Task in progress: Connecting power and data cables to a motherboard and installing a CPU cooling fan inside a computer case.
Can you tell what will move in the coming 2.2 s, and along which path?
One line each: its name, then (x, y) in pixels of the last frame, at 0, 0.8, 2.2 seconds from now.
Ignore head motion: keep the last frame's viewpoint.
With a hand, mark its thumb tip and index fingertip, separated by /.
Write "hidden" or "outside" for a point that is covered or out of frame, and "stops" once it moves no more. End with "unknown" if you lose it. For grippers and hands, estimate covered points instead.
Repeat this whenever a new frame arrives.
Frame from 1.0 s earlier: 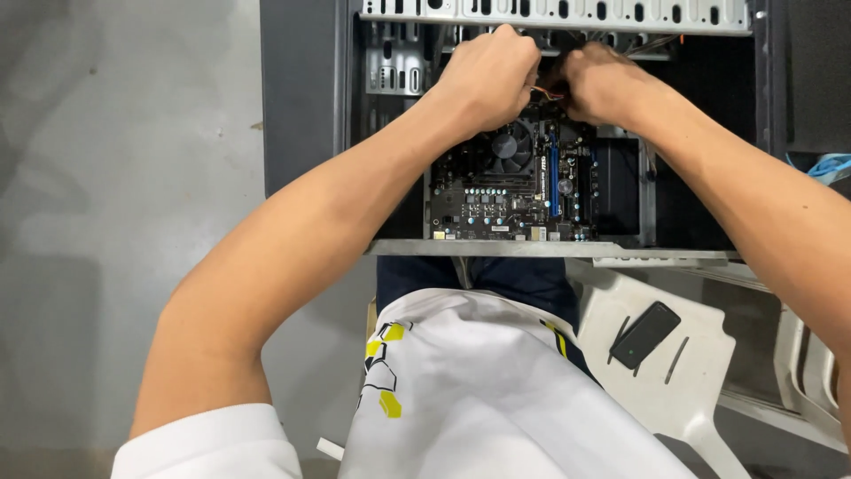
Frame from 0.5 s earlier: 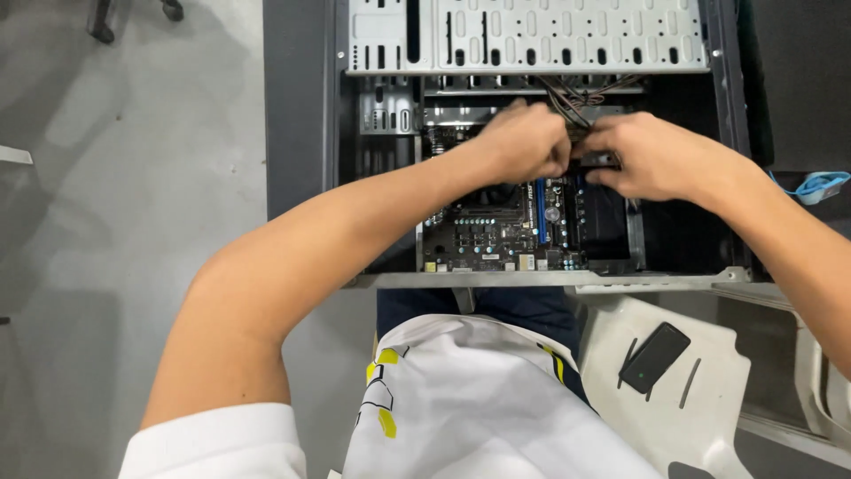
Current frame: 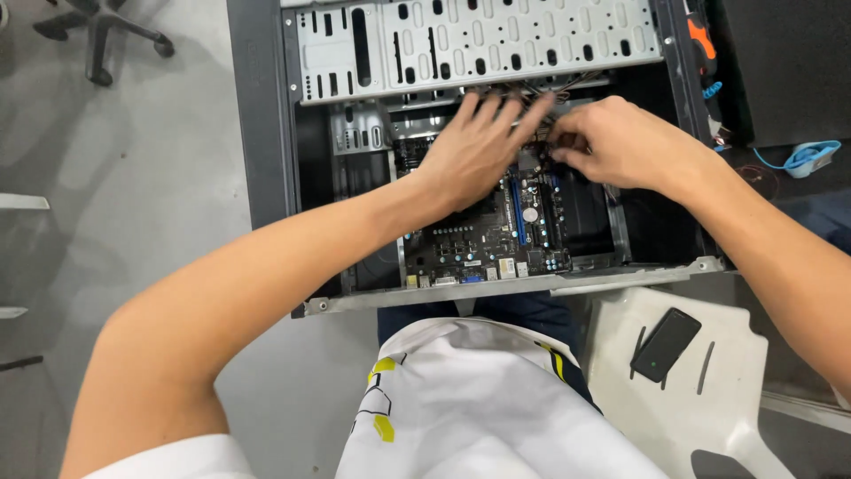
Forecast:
bundle of thin multicolored case wires: (549, 112) (587, 135) (587, 135)
left hand: (509, 148)/(542, 96) (488, 193)/(494, 131) (312, 31)/(274, 40)
right hand: (559, 156)/(556, 145) (793, 183)/(755, 124) outside

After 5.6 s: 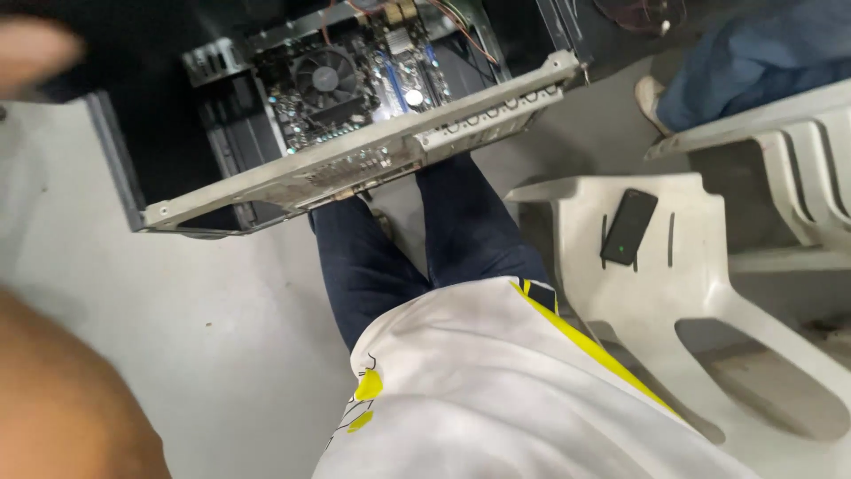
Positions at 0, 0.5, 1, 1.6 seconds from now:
black power supply with attached cables: hidden (179, 3) outside outside

